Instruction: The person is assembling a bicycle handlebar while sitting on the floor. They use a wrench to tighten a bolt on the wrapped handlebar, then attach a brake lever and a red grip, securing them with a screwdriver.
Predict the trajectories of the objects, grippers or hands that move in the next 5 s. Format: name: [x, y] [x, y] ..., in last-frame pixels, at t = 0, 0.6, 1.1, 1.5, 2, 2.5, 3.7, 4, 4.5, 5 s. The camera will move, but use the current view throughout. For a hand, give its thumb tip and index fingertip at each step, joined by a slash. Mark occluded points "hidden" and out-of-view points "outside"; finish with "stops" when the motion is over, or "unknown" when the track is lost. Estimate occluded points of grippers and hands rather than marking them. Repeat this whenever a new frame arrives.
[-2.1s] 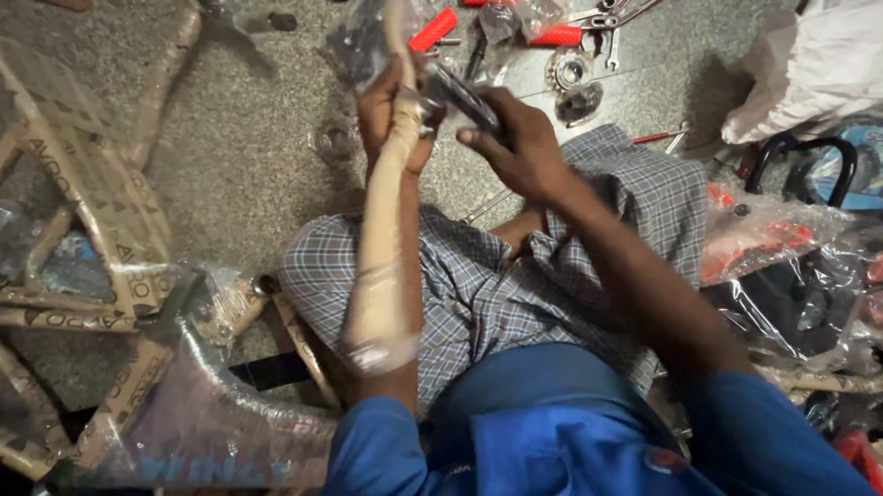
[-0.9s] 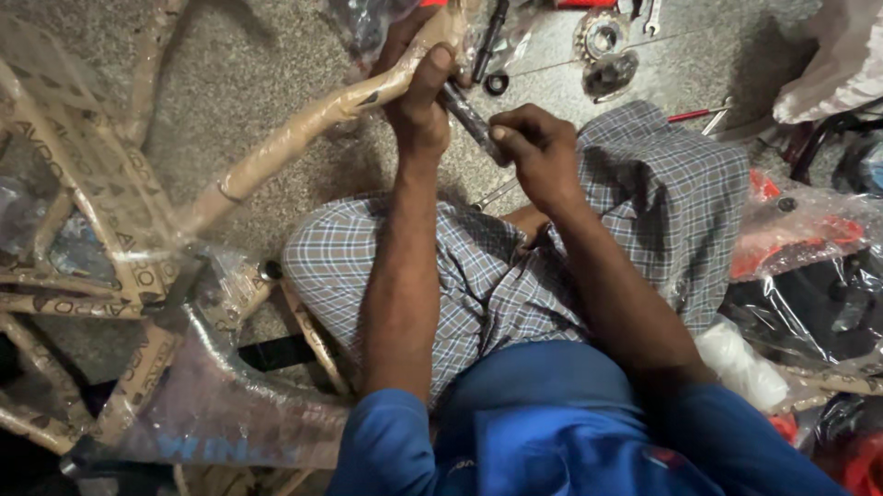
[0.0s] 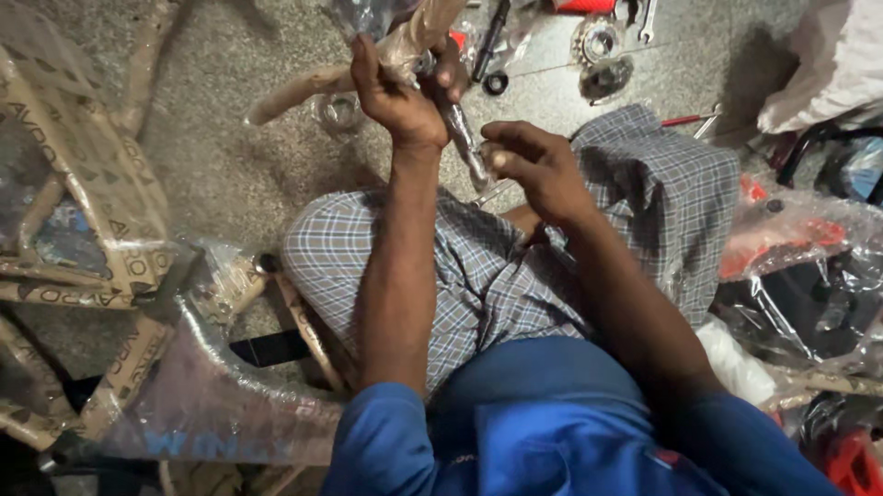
paper-wrapped bicycle handlebar with metal stem: [403, 52] [407, 47] [438, 72] [389, 65] [382, 72] [384, 68] [403, 66] [442, 49] [545, 133] [524, 122]
left hand: [350, 41]/[421, 22] [360, 36]/[439, 24] [468, 34]/[452, 28] [371, 36]/[397, 44] [381, 34]/[385, 31] [359, 45]/[386, 35] [391, 33]/[414, 27] [418, 40]/[457, 8] [564, 116]/[548, 50] [420, 68]/[422, 70]
right hand: [500, 153]/[492, 131] [493, 165]/[494, 139] [455, 225]/[441, 205] [484, 153]/[497, 120] [456, 200]/[450, 188] [495, 132]/[494, 126] [509, 140]/[524, 115] [468, 161]/[479, 164] [545, 189]/[557, 160] [524, 134]/[503, 150]

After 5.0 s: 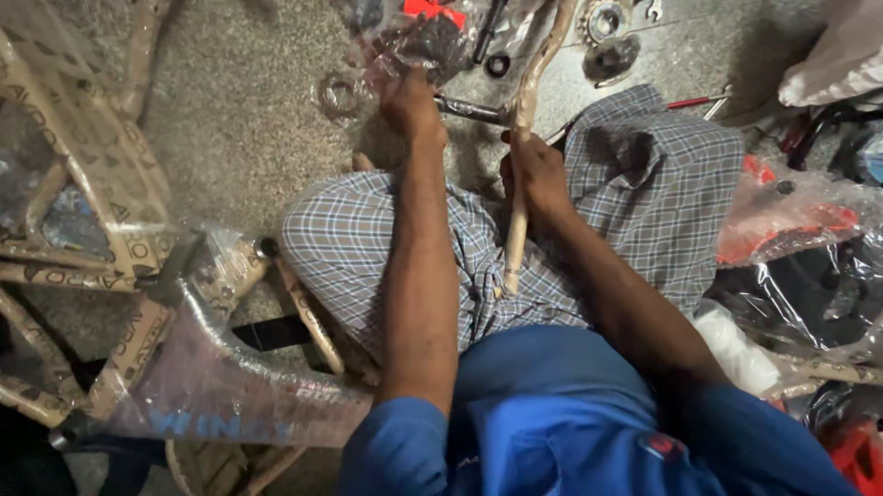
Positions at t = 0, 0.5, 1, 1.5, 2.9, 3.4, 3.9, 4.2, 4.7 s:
paper-wrapped bicycle handlebar with metal stem: [523, 116] [517, 114] [503, 112] [501, 111] [496, 111] [501, 112] [500, 114] [504, 117] [496, 110]
left hand: [418, 60]/[421, 62] [406, 69]/[410, 63] [380, 83]/[402, 75] [378, 85]/[396, 77] [382, 91]/[397, 80] [384, 83]/[401, 76] [387, 86]/[402, 76] [404, 79]/[414, 80] [398, 79]/[408, 80]
right hand: [523, 128]/[502, 144] [525, 117]/[511, 130] [502, 109]/[498, 108] [513, 102]/[502, 95] [502, 110]/[497, 104] [503, 110]/[490, 105] [507, 114]/[500, 115] [516, 127]/[504, 127] [504, 129]/[504, 119]

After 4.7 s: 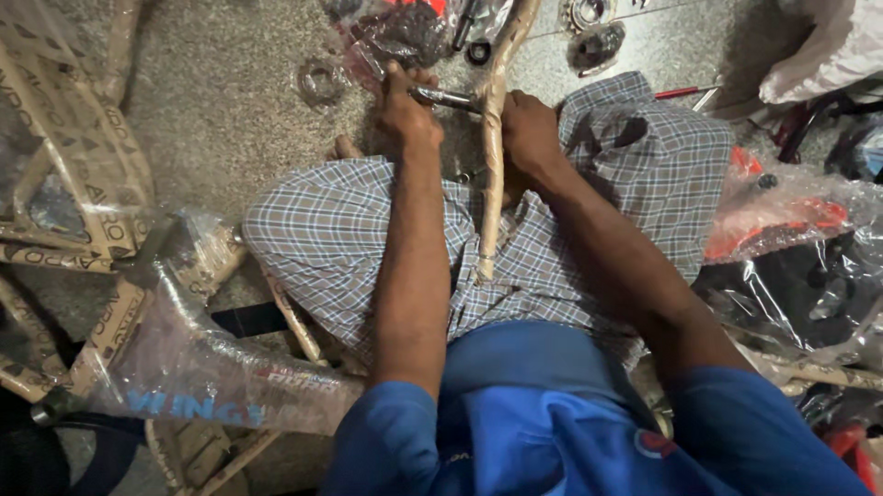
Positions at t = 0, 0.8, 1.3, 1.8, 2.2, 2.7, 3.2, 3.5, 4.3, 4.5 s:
paper-wrapped bicycle handlebar with metal stem: [491, 102] [492, 106] [497, 109] [505, 107] [500, 117] [496, 115] [510, 108] [497, 108] stops
left hand: [394, 68]/[405, 70] [391, 72]/[398, 69] [404, 72]/[410, 76] [406, 68]/[410, 59] [409, 76]/[416, 72] [407, 71]/[409, 73] [413, 65]/[416, 50] [409, 70]/[411, 72] stops
right hand: [498, 122]/[499, 112] [497, 99]/[486, 102] [497, 104]/[493, 103] [505, 106]/[500, 115] [490, 107]/[489, 105] [497, 117]/[490, 110] [504, 106]/[498, 117] [494, 114]/[488, 104] [500, 108]/[492, 109] [501, 111]/[494, 104]

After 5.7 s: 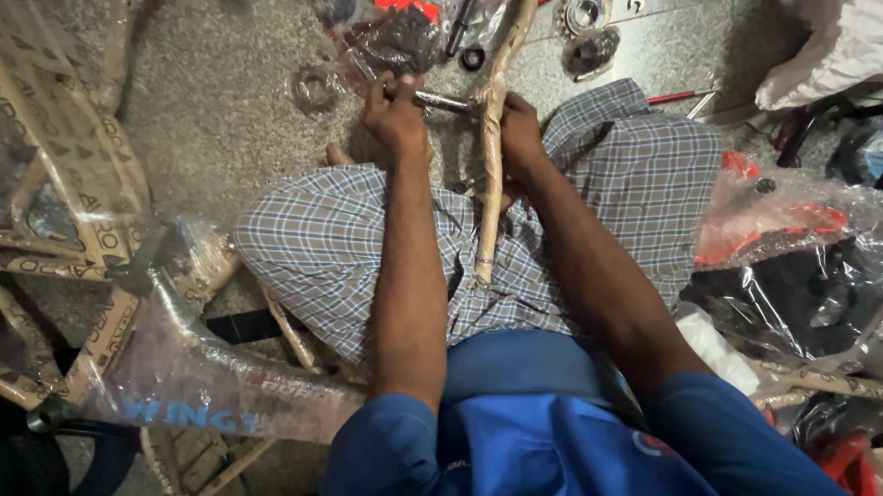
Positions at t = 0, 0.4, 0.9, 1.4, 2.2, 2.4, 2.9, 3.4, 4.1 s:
right hand: [493, 107]/[485, 98] [491, 103]/[486, 102] [493, 101]/[486, 98] [490, 97]/[485, 101] [494, 101]/[492, 88] [491, 95]/[485, 98] [493, 95]/[488, 102] [498, 98]/[494, 95] [515, 81]/[495, 93]

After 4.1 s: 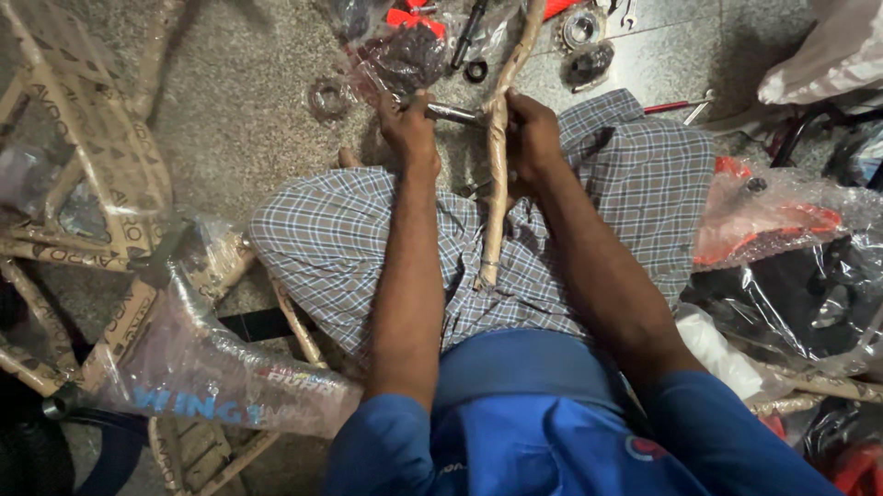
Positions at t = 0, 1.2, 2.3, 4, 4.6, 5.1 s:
paper-wrapped bicycle handlebar with metal stem: [497, 117] [437, 128] [420, 97] [298, 39] [354, 78] outside
brown paper wrapping piece: hidden hidden hidden hidden [449, 174] [439, 124]
left hand: [425, 91]/[397, 81] [376, 166]/[384, 143] [506, 146]/[510, 138] outside [263, 16]/[254, 6] [403, 2]/[411, 25]
right hand: [515, 89]/[496, 101] [571, 169]/[589, 131] [521, 191]/[521, 199] [559, 118]/[574, 92] [461, 217]/[465, 194] [426, 171]/[436, 157]

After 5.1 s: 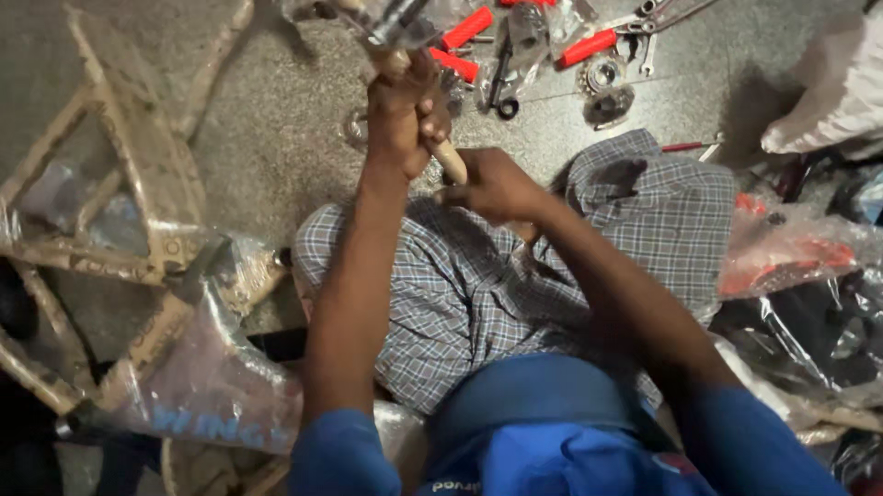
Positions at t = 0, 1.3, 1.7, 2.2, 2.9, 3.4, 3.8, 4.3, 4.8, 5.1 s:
paper-wrapped bicycle handlebar with metal stem: [379, 39] [370, 71] [339, 77] [375, 73] [477, 148] [459, 168] stops
clear plastic bag of dark parts: [379, 39] [379, 39] [379, 39] [379, 39] [379, 39] [379, 39] [379, 39] [379, 39] outside [517, 79]
brown paper wrapping piece: [450, 160] [477, 222] [463, 234] hidden hidden hidden hidden hidden hidden hidden
left hand: [421, 55]/[426, 73] [403, 66]/[411, 72] [356, 51]/[358, 70] [384, 100]/[381, 73] [425, 163]/[428, 153] [431, 186]/[435, 168] [437, 155]/[430, 119] [376, 24]/[341, 2] [382, 0]/outside [483, 72]/[484, 52]
right hand: [436, 203]/[445, 190] [436, 188]/[431, 192] [475, 254]/[472, 236] [857, 183]/[879, 167] [639, 217]/[649, 175] [514, 189]/[532, 177] [524, 140]/[532, 114] [495, 139]/[493, 122] [495, 111]/[494, 91] [505, 109]/[520, 48]

